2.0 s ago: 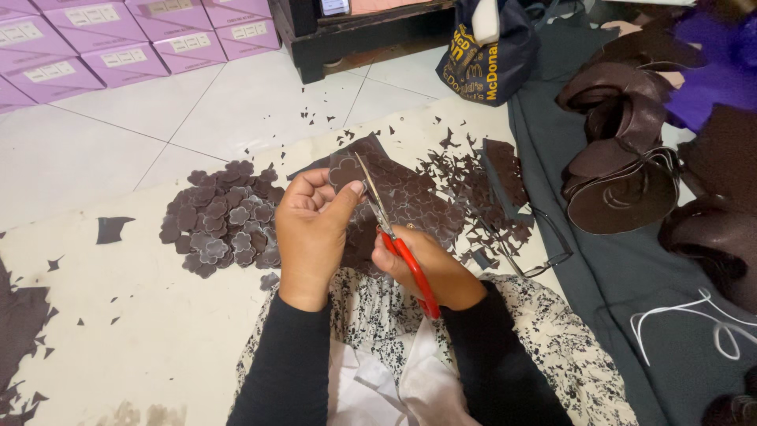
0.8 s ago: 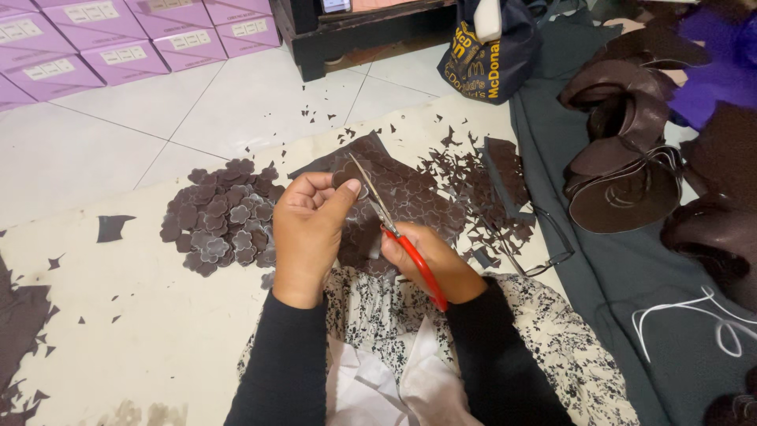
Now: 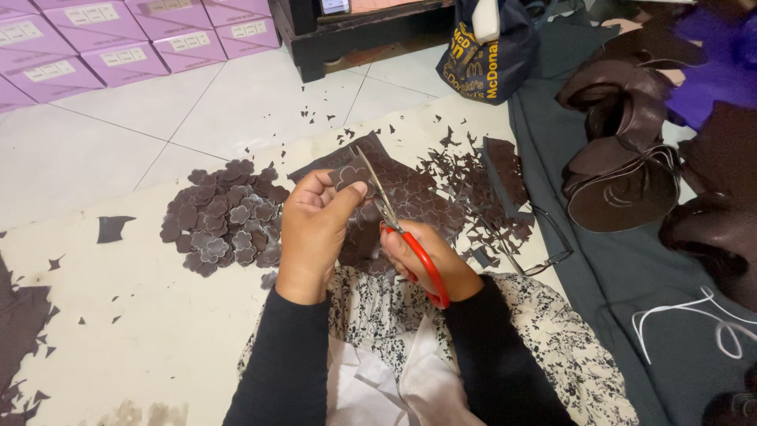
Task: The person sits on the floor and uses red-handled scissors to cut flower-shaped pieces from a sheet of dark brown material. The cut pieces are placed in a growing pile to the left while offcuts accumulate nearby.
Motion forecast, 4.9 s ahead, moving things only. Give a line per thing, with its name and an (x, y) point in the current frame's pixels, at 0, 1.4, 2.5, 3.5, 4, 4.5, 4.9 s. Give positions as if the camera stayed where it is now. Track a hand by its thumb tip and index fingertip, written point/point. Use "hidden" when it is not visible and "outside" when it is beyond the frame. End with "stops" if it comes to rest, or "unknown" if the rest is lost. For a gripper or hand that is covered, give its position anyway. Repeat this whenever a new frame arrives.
left hand: (357, 187)/(352, 179) (342, 183)/(347, 193) (355, 182)/(362, 184) (350, 183)/(357, 186) (349, 183)/(357, 183) (354, 190)/(361, 197) (350, 189)/(354, 190)

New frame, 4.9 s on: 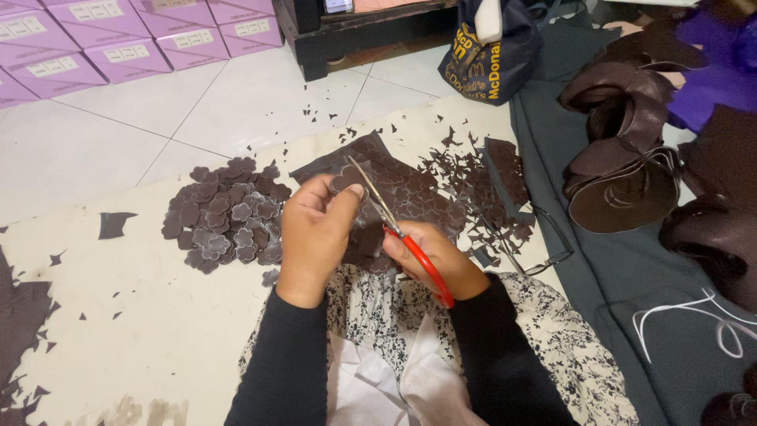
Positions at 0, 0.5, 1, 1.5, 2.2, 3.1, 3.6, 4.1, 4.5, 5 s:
small brown flower-shaped piece: (348, 181) (364, 184) (372, 178) (360, 177) (343, 183) (343, 177) (347, 182) (351, 174) (345, 179) (343, 175)
left hand: (354, 186)/(358, 187) (367, 183)/(364, 181) (379, 181)/(373, 187) (359, 178)/(363, 177) (352, 181)/(345, 170) (351, 178)/(346, 166) (357, 186)/(344, 161) (358, 179)/(358, 175) (356, 183)/(360, 182) (350, 180)/(358, 178)
right hand: (386, 239)/(393, 257) (392, 232)/(389, 250) (385, 223)/(382, 240) (382, 228)/(385, 251) (375, 233)/(383, 253) stops

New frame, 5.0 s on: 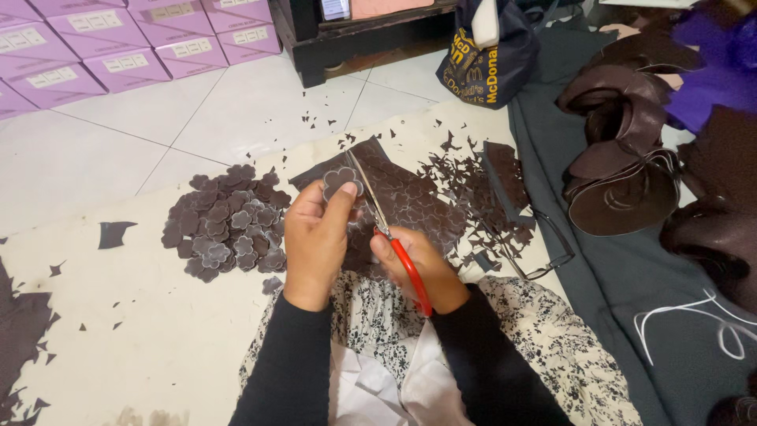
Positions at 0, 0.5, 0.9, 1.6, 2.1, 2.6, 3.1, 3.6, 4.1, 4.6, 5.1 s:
red-handled scissors: (387, 231) (390, 232) (390, 231) (391, 232) (394, 231) (393, 229) (395, 228) (397, 228) (434, 203) (464, 227) (456, 229)
small brown flower-shaped piece: (342, 183) (344, 189) (346, 182) (343, 188) (350, 186) (357, 190) (364, 191) (355, 189) (368, 195) hidden hidden
brown strip with traced flower outlines: hidden hidden hidden hidden hidden hidden hidden hidden hidden (369, 239) (369, 222)
left hand: (349, 188)/(356, 186) (353, 194)/(358, 197) (352, 188)/(360, 187) (352, 192)/(358, 192) (357, 191)/(354, 186) (363, 195)/(362, 192) (368, 193)/(366, 194) (356, 183)/(359, 188) (367, 195)/(368, 190) (256, 197)/(210, 207) (388, 251)/(373, 232)
right hand: (375, 239)/(382, 261) (380, 242)/(388, 259) (377, 243)/(386, 257) (382, 245)/(392, 262) (382, 243)/(390, 259) (385, 236)/(387, 257) (378, 233)/(390, 255) (384, 236)/(398, 258) (423, 205)/(424, 235) (455, 230)/(453, 262) (445, 230)/(446, 259)

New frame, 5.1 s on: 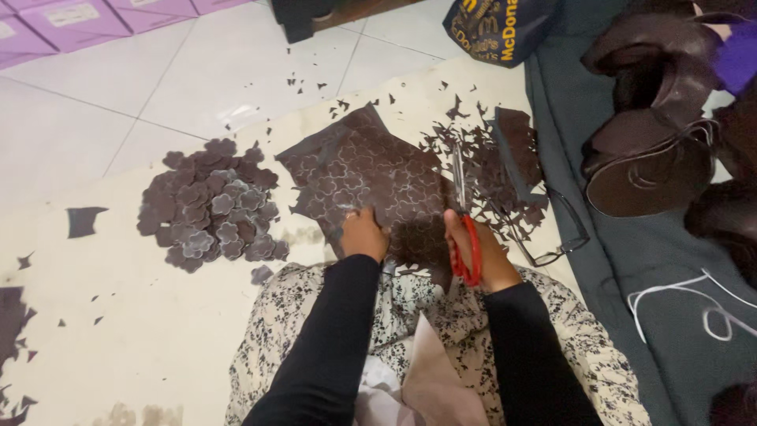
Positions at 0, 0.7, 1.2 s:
red-handled scissors: (462, 211) (459, 211) (432, 214)
brown strip with traced flower outlines: (364, 204) (358, 188) (368, 189)
left hand: (387, 229)/(370, 208) (353, 206)/(354, 190) (370, 215)/(369, 185)
right hand: (450, 213)/(451, 244) (445, 210)/(448, 241) (406, 234)/(415, 244)

